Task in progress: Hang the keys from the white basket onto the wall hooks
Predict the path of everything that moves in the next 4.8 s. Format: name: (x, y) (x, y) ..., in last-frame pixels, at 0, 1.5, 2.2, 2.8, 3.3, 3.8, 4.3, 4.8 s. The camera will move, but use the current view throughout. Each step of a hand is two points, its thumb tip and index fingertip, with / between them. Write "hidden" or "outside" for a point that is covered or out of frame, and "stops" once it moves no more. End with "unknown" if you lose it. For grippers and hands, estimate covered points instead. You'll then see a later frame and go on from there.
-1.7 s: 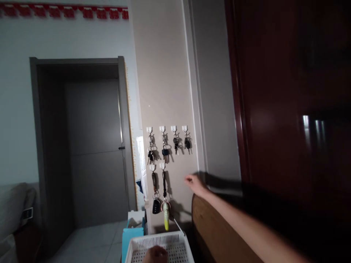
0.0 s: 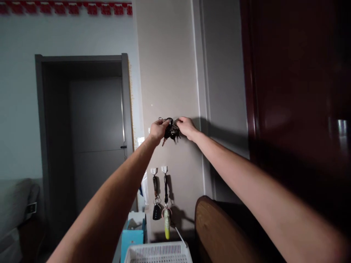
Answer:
clip keychain with several black keys: (164, 129) outside hidden hidden hidden hidden hidden hidden
ring of large black-headed keys: (176, 129) outside stops
black car fob with brown strap: (156, 200) (158, 209) hidden hidden hidden hidden outside outside
strap keychain with yellow charm: (167, 210) (167, 214) outside outside outside outside (165, 246) (167, 247)
left hand: (170, 121)/(171, 124) (160, 198)/(160, 198) outside outside/(143, 254) outside (158, 251)/(159, 243) (164, 211)/(164, 209) (169, 205)/(171, 210)
right hand: (176, 123)/(174, 124) (168, 181)/(167, 183) outside outside outside outside (167, 220)/(167, 229) (168, 201)/(166, 201)

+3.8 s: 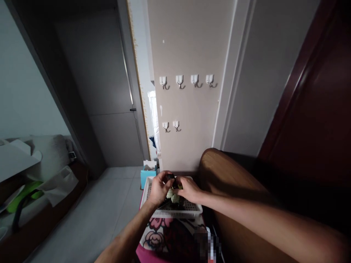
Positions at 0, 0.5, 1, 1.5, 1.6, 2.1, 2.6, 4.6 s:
black car fob with brown strap: hidden (165, 197) (165, 197) (165, 197) (165, 197) (165, 197) (165, 197) (164, 176)
strap keychain with yellow charm: (173, 192) (177, 176) (179, 177) (180, 164) (180, 163) (179, 158) (176, 153) (175, 159)
left hand: (172, 180)/(172, 175) (177, 155)/(177, 155) (181, 152)/(182, 156) (181, 146)/(180, 145) (180, 144)/(180, 143) (179, 140)/(180, 139) (174, 137)/(176, 136) (165, 165)/(164, 163)
right hand: (175, 190)/(174, 187) (179, 162)/(179, 168) (181, 148)/(179, 149) (178, 138)/(177, 138) (178, 137)/(176, 135) (178, 134)/(177, 133) (177, 131)/(177, 131) (162, 178)/(161, 183)

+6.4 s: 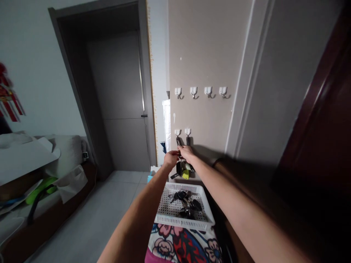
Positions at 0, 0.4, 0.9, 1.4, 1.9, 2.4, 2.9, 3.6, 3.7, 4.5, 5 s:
clip keychain with round blue fob: (177, 197) (177, 197) (177, 191) (177, 187) (177, 182) (180, 149) (181, 161) (185, 153) (183, 152) (181, 119) (180, 111)
left hand: (178, 156)/(180, 152) (175, 161)/(175, 152) (174, 191)/(176, 180) (181, 195)/(181, 195) (177, 178)/(179, 179) (178, 148)/(178, 147) (181, 155)/(180, 157) (184, 148)/(184, 149) (184, 147)/(184, 148) (179, 112)/(181, 110) (179, 105)/(178, 100)
right hand: (177, 145)/(175, 149) (179, 155)/(178, 159) (183, 191)/(183, 192) (185, 198)/(182, 197) (182, 178)/(178, 176) (181, 144)/(180, 146) (180, 155)/(180, 156) (183, 142)/(181, 141) (182, 141)/(180, 139) (179, 109)/(177, 109) (179, 100)/(177, 101)

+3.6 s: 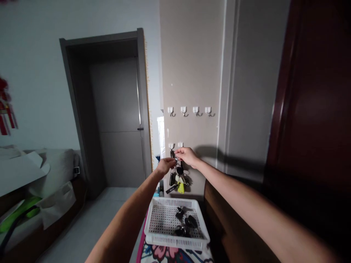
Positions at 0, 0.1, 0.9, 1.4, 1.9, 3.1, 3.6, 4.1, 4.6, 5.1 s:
clip keychain with round blue fob: (178, 166) (176, 165) (173, 134) (173, 127) (172, 129) stops
clip keychain with several black keys: (182, 231) (182, 231) (182, 231) (182, 231) (182, 231) hidden (183, 221) (178, 214) (186, 206) (186, 191)
left hand: (177, 161)/(177, 162) (177, 160)/(177, 161) (172, 128)/(174, 126) (172, 122)/(171, 117) (172, 130)/(172, 124) (185, 230)/(185, 227) (180, 229)/(182, 224) (180, 208)/(181, 210) (180, 197)/(181, 202) (180, 192)/(180, 196)
right hand: (176, 155)/(174, 154) (175, 154)/(173, 152) (172, 125)/(170, 125) (171, 118)/(170, 118) (173, 125)/(172, 124) (195, 226)/(190, 220) (191, 223)/(187, 220) (181, 218)/(183, 216) (184, 198)/(182, 199) (187, 184)/(187, 187)

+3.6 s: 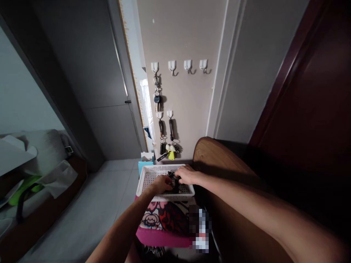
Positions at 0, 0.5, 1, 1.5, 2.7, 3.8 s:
clip keychain with several black keys: (172, 183) (168, 178) (174, 171) (174, 158) (172, 151) (177, 122)
left hand: (171, 188)/(172, 183) (170, 172)/(171, 173) (170, 164)/(171, 167) (170, 160)/(170, 162) (173, 143)/(172, 134) (175, 121)/(176, 118)
right hand: (180, 182)/(177, 180) (171, 180)/(173, 178) (174, 164)/(172, 165) (177, 152)/(177, 154) (172, 149)/(171, 151) (175, 112)/(171, 114)

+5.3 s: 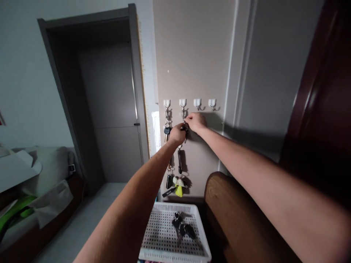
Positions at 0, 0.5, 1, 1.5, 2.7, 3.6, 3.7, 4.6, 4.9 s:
small ring of black and silver keys: (177, 221) (177, 221) (178, 220) (179, 215) (193, 160) (200, 118) (200, 120) stops
ring of large black-headed keys: (188, 231) (188, 231) (188, 231) (188, 231) (188, 231) (188, 231) (188, 231) (191, 232) (188, 223)
left hand: (183, 133)/(185, 124) (179, 186)/(182, 177) (172, 218)/(177, 212) (174, 211)/(179, 204) (188, 153)/(189, 150) (197, 126)/(200, 114) (197, 129)/(200, 117) (181, 227)/(185, 228) (184, 212)/(187, 213)
right hand: (184, 119)/(185, 120) (184, 188)/(181, 184) (189, 222)/(182, 221) (185, 214)/(180, 213) (192, 148)/(191, 149) (198, 110)/(198, 108) (198, 111)/(197, 110) (193, 225)/(189, 227) (191, 218)/(189, 220)

